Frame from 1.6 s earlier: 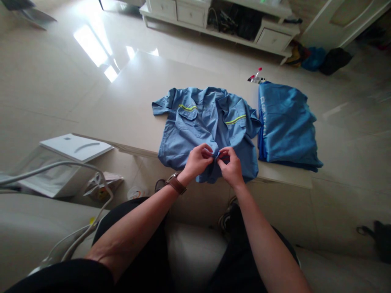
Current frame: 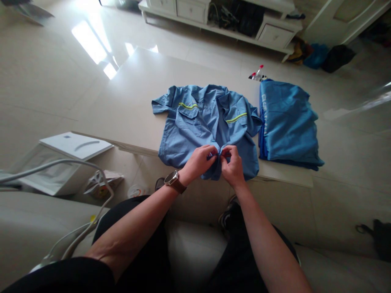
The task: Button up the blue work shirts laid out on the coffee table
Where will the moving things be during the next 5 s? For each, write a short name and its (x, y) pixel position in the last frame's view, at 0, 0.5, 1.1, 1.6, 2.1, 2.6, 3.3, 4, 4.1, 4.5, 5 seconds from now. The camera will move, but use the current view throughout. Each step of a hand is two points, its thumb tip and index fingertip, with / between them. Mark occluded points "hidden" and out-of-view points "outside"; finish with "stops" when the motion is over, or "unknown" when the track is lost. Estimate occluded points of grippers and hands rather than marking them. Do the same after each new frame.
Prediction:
left hand: (215, 157)/(218, 156) (214, 155)/(216, 158) (214, 156)/(218, 158) (218, 155)/(219, 157) (211, 156)/(216, 154) (216, 154)/(216, 156) (216, 154)/(218, 154) (211, 165)/(217, 160) (209, 169)/(215, 166) (207, 167)/(213, 164) (210, 163)/(211, 164)
right hand: (222, 156)/(222, 153) (222, 154)/(222, 152) (219, 158)/(220, 154) (219, 157)/(221, 152) (220, 156)/(221, 156) (220, 156)/(219, 157) (220, 155)/(222, 156) (220, 153)/(223, 157) (223, 154)/(225, 154) (225, 164)/(220, 160) (227, 163)/(224, 164)

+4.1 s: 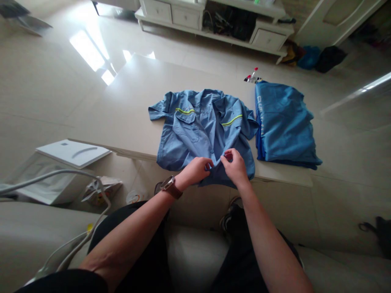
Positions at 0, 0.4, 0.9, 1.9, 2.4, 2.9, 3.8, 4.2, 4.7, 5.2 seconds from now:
left hand: (207, 172)/(214, 169) (205, 170)/(211, 167) (208, 166)/(209, 167) (216, 163)/(211, 161) (213, 170)/(213, 154) (210, 167)/(216, 154) (208, 160)/(212, 160) (209, 162)/(214, 162) (210, 162)/(214, 160) (212, 164)/(212, 159)
right hand: (221, 156)/(222, 156) (223, 166)/(218, 162) (225, 165)/(222, 166) (218, 166)/(218, 159) (216, 160)/(217, 158) (222, 163)/(221, 153) (220, 158)/(223, 154) (215, 158)/(220, 153) (218, 161)/(220, 154) (212, 161)/(216, 156)

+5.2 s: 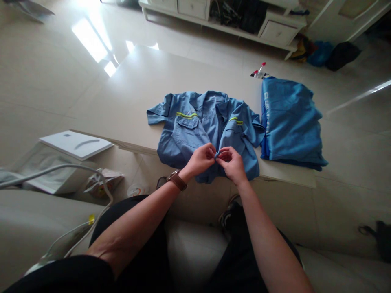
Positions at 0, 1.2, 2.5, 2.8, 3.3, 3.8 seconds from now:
left hand: (215, 161)/(215, 156) (215, 158)/(211, 149) (202, 155)/(205, 157) (200, 155)/(203, 156) (206, 154)/(206, 154) (212, 152)/(213, 152)
right hand: (215, 157)/(219, 152) (218, 156)/(220, 159) (220, 162)/(226, 161) (223, 163)/(225, 158) (225, 160)/(224, 161) (219, 155)/(222, 153)

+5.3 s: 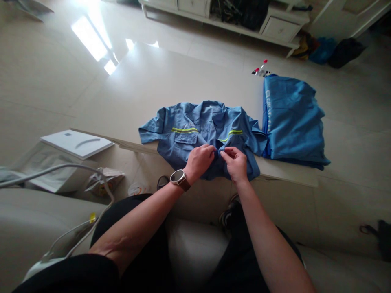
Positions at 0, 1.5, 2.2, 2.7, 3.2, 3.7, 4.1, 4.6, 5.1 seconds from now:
left hand: (212, 153)/(216, 152) (217, 155)/(217, 150) (216, 153)/(210, 148) (214, 162)/(213, 153) (204, 150)/(200, 154) (190, 149)/(192, 141) (193, 141)/(193, 136) (194, 150)/(189, 147) (200, 142)/(199, 142)
right hand: (220, 151)/(223, 151) (219, 153)/(222, 152) (220, 152)/(220, 155) (222, 152)/(224, 152) (225, 157)/(225, 159) (218, 155)/(222, 154) (222, 154)/(220, 155) (223, 150)/(222, 152) (223, 148)/(221, 151)

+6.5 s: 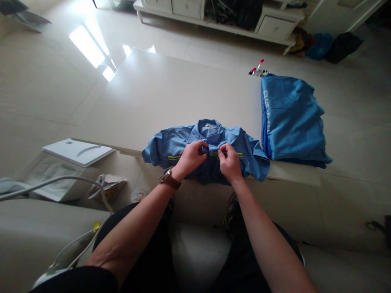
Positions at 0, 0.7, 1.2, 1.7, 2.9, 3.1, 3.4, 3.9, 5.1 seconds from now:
left hand: (205, 156)/(208, 150) (205, 154)/(210, 153) (208, 154)/(213, 156) (207, 154)/(209, 153) (213, 156)/(210, 152) (212, 154)/(208, 151) (213, 154)/(208, 151) (216, 152)/(207, 160) (208, 157)/(211, 158)

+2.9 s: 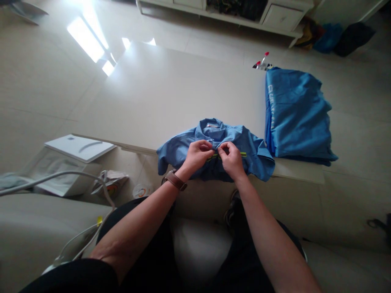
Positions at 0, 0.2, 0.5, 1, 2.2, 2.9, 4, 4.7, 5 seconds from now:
blue work shirt with yellow stripe: (215, 155) (215, 156) (215, 156) (215, 155) (216, 157) (212, 161) outside (209, 107) (202, 122)
left hand: (215, 152)/(212, 149) (214, 151)/(210, 147) (216, 151)/(210, 147) (219, 148)/(210, 156) (210, 154)/(213, 155) (176, 148)/(168, 143) unknown
right hand: (218, 147)/(220, 150) (216, 149)/(218, 151) (218, 150)/(218, 151) (220, 150)/(217, 153) (217, 148)/(219, 151) (239, 149)/(240, 139) unknown

